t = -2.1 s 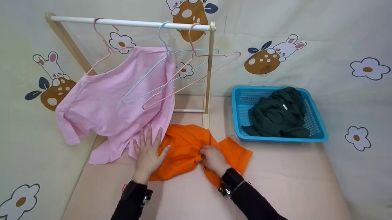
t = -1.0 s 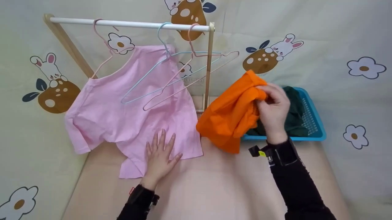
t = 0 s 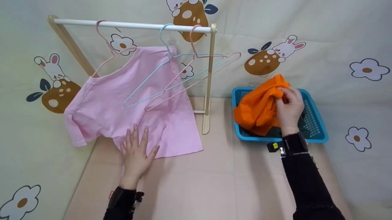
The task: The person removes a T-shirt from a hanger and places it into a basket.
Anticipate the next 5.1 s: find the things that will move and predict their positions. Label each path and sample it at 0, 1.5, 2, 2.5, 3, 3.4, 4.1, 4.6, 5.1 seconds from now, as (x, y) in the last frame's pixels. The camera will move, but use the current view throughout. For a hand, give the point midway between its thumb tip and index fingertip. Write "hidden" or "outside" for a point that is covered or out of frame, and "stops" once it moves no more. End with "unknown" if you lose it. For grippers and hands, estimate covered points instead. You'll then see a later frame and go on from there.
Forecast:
pink T-shirt: (136, 110) (136, 110) (136, 110) (136, 110) (138, 111) (139, 111) (138, 103) (140, 110) (143, 121)
pink wire hanger: (117, 65) (117, 65) (117, 65) (117, 65) (119, 65) (119, 64) (113, 61) (116, 86) (126, 106)
left hand: (150, 139) (114, 97) (110, 72) (107, 54) (109, 54) (112, 57) (104, 55) (108, 79) (117, 102)
right hand: (275, 91) (262, 137) (269, 149) (261, 159) (248, 167) (240, 169) (235, 165) (232, 161) (230, 162)

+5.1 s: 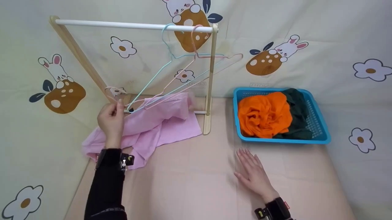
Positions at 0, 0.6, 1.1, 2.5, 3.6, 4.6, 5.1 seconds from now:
pink T-shirt: (146, 125) (155, 129) (170, 130) (183, 139) (184, 140) (188, 138) (188, 139)
pink wire hanger: (127, 111) (141, 127) (159, 136) (160, 137) (157, 136) (173, 139) (170, 137)
left hand: (119, 108) (135, 127) (157, 137) (156, 135) (154, 134) (175, 136) (167, 134)
right hand: (234, 164) (229, 162) (221, 147) (242, 145) (246, 146) (225, 145) (228, 150)

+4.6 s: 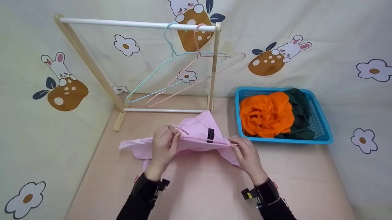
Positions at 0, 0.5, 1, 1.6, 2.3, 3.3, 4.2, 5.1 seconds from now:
pink T-shirt: (190, 137) (189, 138) (188, 138) (192, 144) (195, 146) (194, 147) stops
pink wire hanger: (175, 138) (172, 136) (171, 135) (178, 140) (187, 144) (221, 146) (219, 150) (157, 121)
left hand: (177, 135) (168, 133) (165, 130) (175, 133) (184, 134) (156, 140) (172, 148) (118, 145)
right hand: (227, 145) (230, 149) (231, 154) (229, 144) (227, 150) (260, 157) (256, 160) (268, 146)

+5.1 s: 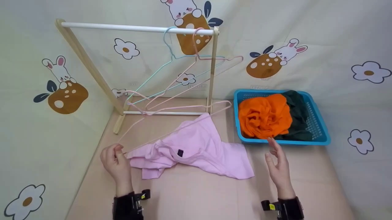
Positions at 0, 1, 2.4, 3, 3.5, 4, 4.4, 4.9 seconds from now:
pink T-shirt: (191, 149) (191, 149) (191, 149) (191, 149) (191, 149) (190, 149) (190, 149) (222, 125)
pink wire hanger: (156, 123) (93, 104) (141, 70) stops
left hand: (118, 147) (72, 145) (88, 102) (111, 143) (131, 160) (136, 166) (144, 164) (169, 159)
right hand: (266, 148) (249, 152) (218, 156) (209, 158) (193, 155) (196, 155) (207, 141) (234, 118)

